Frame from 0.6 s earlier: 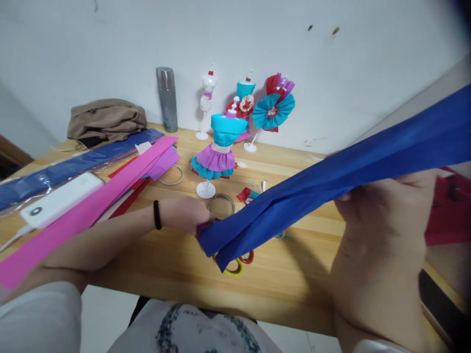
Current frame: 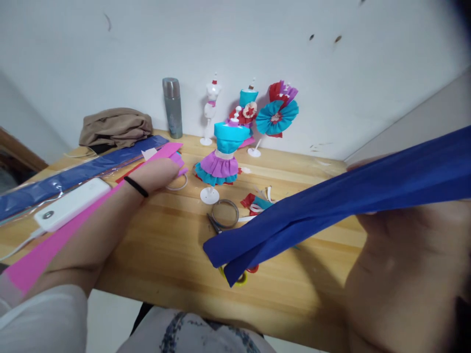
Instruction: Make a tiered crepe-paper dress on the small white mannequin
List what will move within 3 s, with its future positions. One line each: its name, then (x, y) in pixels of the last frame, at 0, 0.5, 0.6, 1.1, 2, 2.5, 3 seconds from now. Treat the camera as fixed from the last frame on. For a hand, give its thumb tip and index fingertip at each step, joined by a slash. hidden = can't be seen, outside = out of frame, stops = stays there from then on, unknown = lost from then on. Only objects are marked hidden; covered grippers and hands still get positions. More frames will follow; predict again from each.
dark blue crepe paper sheet: (346, 196) (271, 199) (265, 205) (251, 234) (212, 250) (201, 251) (209, 247)
small folded purple crepe paper strip: (181, 171) (171, 181) stops
left hand: (180, 177)/(168, 185) (267, 240)/(261, 185) (262, 207)/(251, 208) (257, 200)/(247, 207) (219, 200)/(222, 198) (206, 195)/(199, 206) (227, 202)/(218, 185)

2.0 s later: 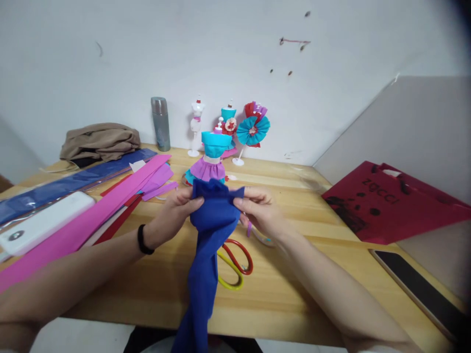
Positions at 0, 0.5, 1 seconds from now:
dark blue crepe paper sheet: (206, 250) (195, 254) (203, 247)
left hand: (210, 200)/(212, 199) (198, 197)/(191, 209) (218, 202)/(208, 188)
right hand: (231, 204)/(223, 203) (227, 205)/(224, 213) (225, 203)/(220, 193)

